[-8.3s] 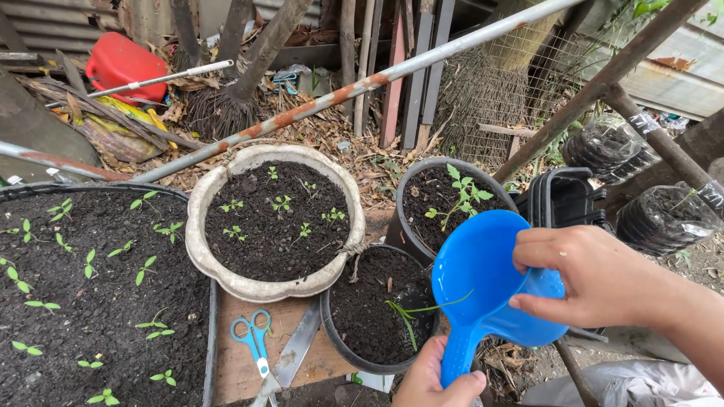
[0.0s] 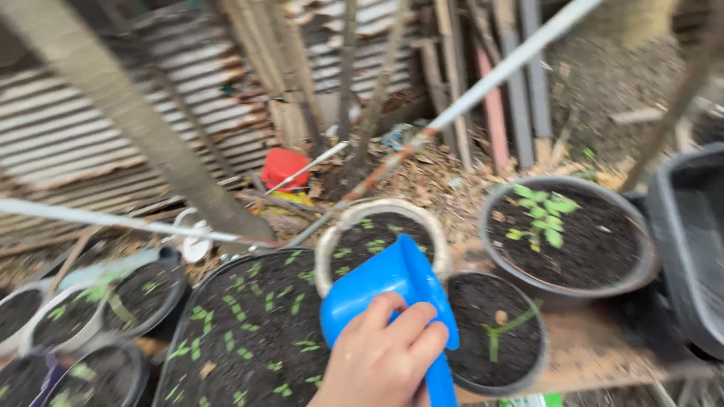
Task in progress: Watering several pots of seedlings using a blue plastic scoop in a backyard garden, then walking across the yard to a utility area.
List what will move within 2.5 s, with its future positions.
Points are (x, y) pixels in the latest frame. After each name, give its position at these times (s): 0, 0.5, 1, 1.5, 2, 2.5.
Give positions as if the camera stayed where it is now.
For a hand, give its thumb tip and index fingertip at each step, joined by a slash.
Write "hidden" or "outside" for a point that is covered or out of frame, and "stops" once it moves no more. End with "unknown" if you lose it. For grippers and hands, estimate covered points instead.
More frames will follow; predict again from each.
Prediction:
blue plastic scoop: (390, 300) outside outside outside hidden hidden
left hand: (427, 352)/(429, 342) outside outside unknown

